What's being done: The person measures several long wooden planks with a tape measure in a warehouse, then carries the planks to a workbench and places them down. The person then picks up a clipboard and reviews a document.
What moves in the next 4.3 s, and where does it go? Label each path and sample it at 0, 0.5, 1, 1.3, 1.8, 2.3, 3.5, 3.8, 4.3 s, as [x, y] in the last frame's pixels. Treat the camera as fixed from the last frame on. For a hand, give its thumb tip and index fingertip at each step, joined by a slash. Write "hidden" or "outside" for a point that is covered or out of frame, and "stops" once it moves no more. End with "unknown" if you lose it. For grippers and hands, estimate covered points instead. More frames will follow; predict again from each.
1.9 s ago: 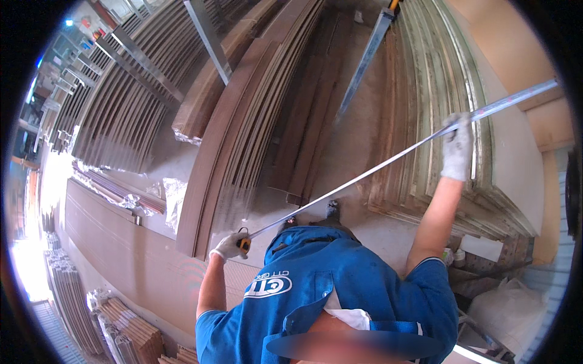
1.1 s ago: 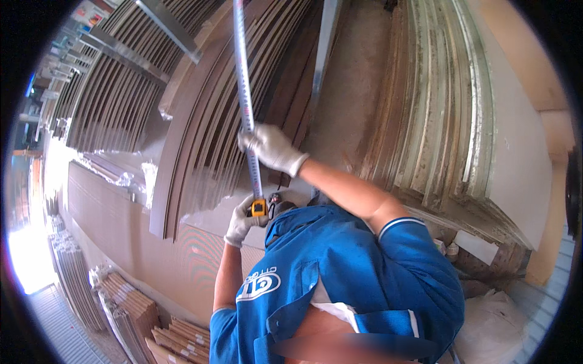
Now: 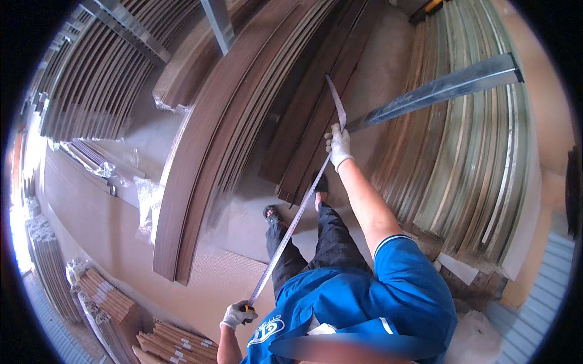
yellow and black tape measure: [247, 310] [277, 301] [250, 315] [239, 306] [267, 289] [270, 246] [287, 199] [288, 201] [284, 193]
left hand: [257, 315]/[252, 304] [261, 280]/[254, 267] [246, 277]/[239, 263] [240, 278]/[236, 261] [273, 270]/[271, 237] [282, 259]/[265, 218] [280, 195]/[283, 196] [282, 198]/[285, 197] [284, 190]/[283, 190]

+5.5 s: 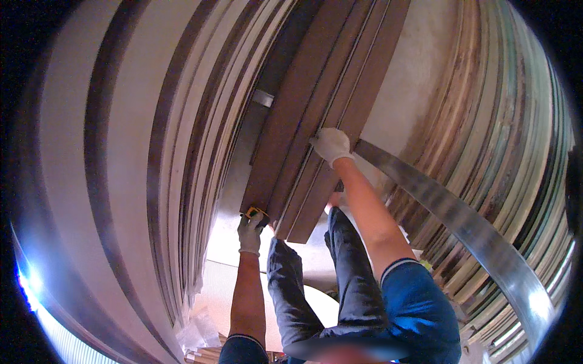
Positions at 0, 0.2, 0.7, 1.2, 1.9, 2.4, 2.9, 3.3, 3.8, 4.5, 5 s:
yellow and black tape measure: [256, 215] [258, 216] [257, 222] [290, 237] [292, 261] [266, 255] [257, 246] [256, 244] [252, 252] [291, 275] [272, 285]
long dark brown plank: [302, 82] [305, 79] [294, 105] [298, 84] [298, 84] [298, 84] hidden hidden hidden hidden hidden
long dark brown plank: [353, 91] [353, 91] [353, 91] [348, 103] [352, 103] [323, 100] [312, 102] [314, 97] [318, 87] stops
left hand: [259, 215]/[255, 209] [260, 215]/[257, 208] [258, 224]/[256, 218] [283, 235]/[286, 230] [292, 262]/[288, 251] [268, 259]/[263, 245] [259, 248]/[254, 236] [259, 247]/[249, 234] [262, 252]/[253, 243] [299, 286]/[286, 252] [280, 292]/[276, 277]
right hand: [309, 143]/[319, 132] [289, 114]/[296, 98] [312, 129]/[324, 120] [336, 161]/[341, 153] [343, 166]/[337, 155] [311, 151]/[309, 134] [301, 149]/[298, 138] [296, 151]/[301, 149] [308, 174]/[316, 165] [309, 269]/[308, 256] [311, 233]/[311, 213]

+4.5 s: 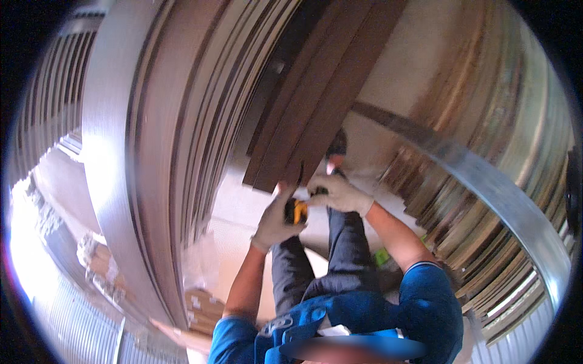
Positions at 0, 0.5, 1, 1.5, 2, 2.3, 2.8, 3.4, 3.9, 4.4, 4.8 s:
yellow and black tape measure: [295, 211] [275, 230] [270, 241] [256, 282] [295, 195] [293, 199] [277, 220] [284, 212] [298, 197] [311, 180] [291, 230]
left hand: [301, 225]/[292, 190] [282, 236]/[280, 223] [276, 244]/[275, 236] [257, 270]/[259, 272] [299, 184]/[296, 189] [296, 184]/[292, 187] [278, 212]/[276, 214] [283, 203]/[280, 204] [296, 187]/[292, 192] [314, 167]/[309, 167] [291, 220]/[290, 224]
right hand: [312, 202]/[311, 192] [316, 169]/[316, 156] [364, 102]/[357, 107] [397, 55]/[388, 57] [337, 137]/[328, 133] [351, 92]/[346, 92] [360, 69]/[364, 72] [363, 65]/[354, 67] [363, 67]/[355, 68] [343, 108]/[336, 111] [366, 72]/[359, 74]

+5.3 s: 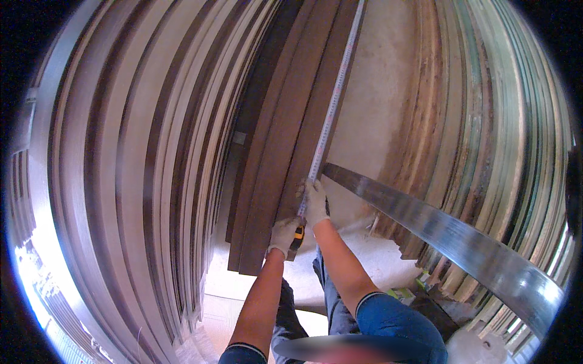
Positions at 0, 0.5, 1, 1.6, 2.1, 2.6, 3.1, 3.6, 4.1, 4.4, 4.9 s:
yellow and black tape measure: [297, 238] [290, 295] [304, 238] [295, 272] [299, 246] [308, 219] [305, 234] [287, 282] [289, 275] [290, 272] [289, 270]
left hand: [298, 219]/[299, 223] [295, 279]/[294, 282] [304, 224]/[304, 226] [298, 256]/[298, 259] [302, 231]/[303, 235] [311, 202]/[313, 209] [307, 218]/[307, 221] [291, 268]/[292, 272] [287, 264]/[289, 263] [288, 261]/[290, 260] [289, 259]/[292, 259]
right hand: [306, 181]/[302, 184] [328, 139]/[324, 141] [311, 175]/[306, 178] [328, 143]/[323, 145] [327, 129]/[325, 129] [328, 131]/[331, 125] [319, 162]/[319, 160] [304, 218]/[306, 215] [312, 252]/[312, 247] [306, 251]/[305, 243] [296, 259]/[292, 247]

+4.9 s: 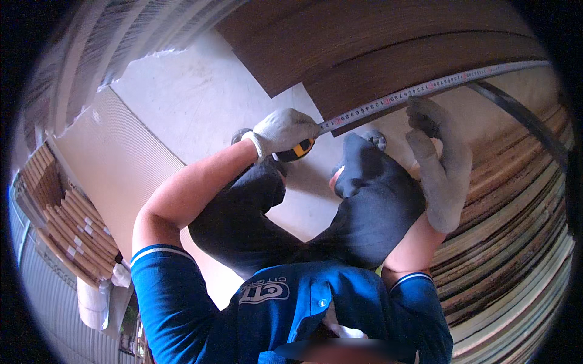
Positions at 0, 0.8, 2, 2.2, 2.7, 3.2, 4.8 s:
yellow and black tape measure: [296, 148] [298, 153] [308, 171] [225, 268] outside hidden hidden
left hand: [318, 130]/[313, 135] [316, 126]/[310, 131] [330, 139]/[316, 142] [245, 201]/[245, 200] outside outside unknown
right hand: [412, 131]/[417, 103] [401, 149]/[417, 111] [526, 102]/[513, 92] unknown

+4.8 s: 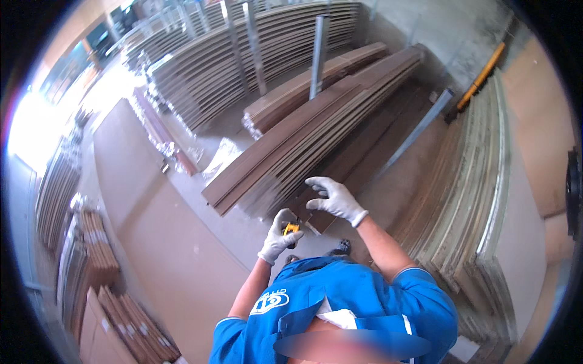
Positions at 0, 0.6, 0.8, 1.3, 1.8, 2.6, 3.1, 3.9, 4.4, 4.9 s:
yellow and black tape measure: [291, 231] [295, 232] [296, 223] [322, 191] [290, 183] [297, 164] [328, 147] [343, 164] [323, 194] [242, 167]
bundle of long brown planks with white edges: [287, 135] [287, 135] [287, 135] [287, 135] [291, 139] [285, 141] [297, 140] [303, 153] [277, 177] [212, 169]
left hand: [302, 233]/[290, 212] [304, 229]/[286, 212] [301, 222]/[284, 209] [209, 199]/[202, 207] [210, 191]/[216, 194] [210, 184]/[221, 190] [207, 182]/[215, 188] [209, 215]/[214, 215] [168, 233]/[176, 229] [141, 254]/[147, 248]
right hand: [308, 203]/[309, 182] [300, 250]/[288, 224] [298, 238]/[292, 212] [324, 170]/[317, 178] [288, 177]/[288, 171] [296, 145]/[294, 151] [330, 130]/[321, 139] [340, 150]/[337, 154] [317, 176]/[325, 165] [235, 157]/[237, 145]

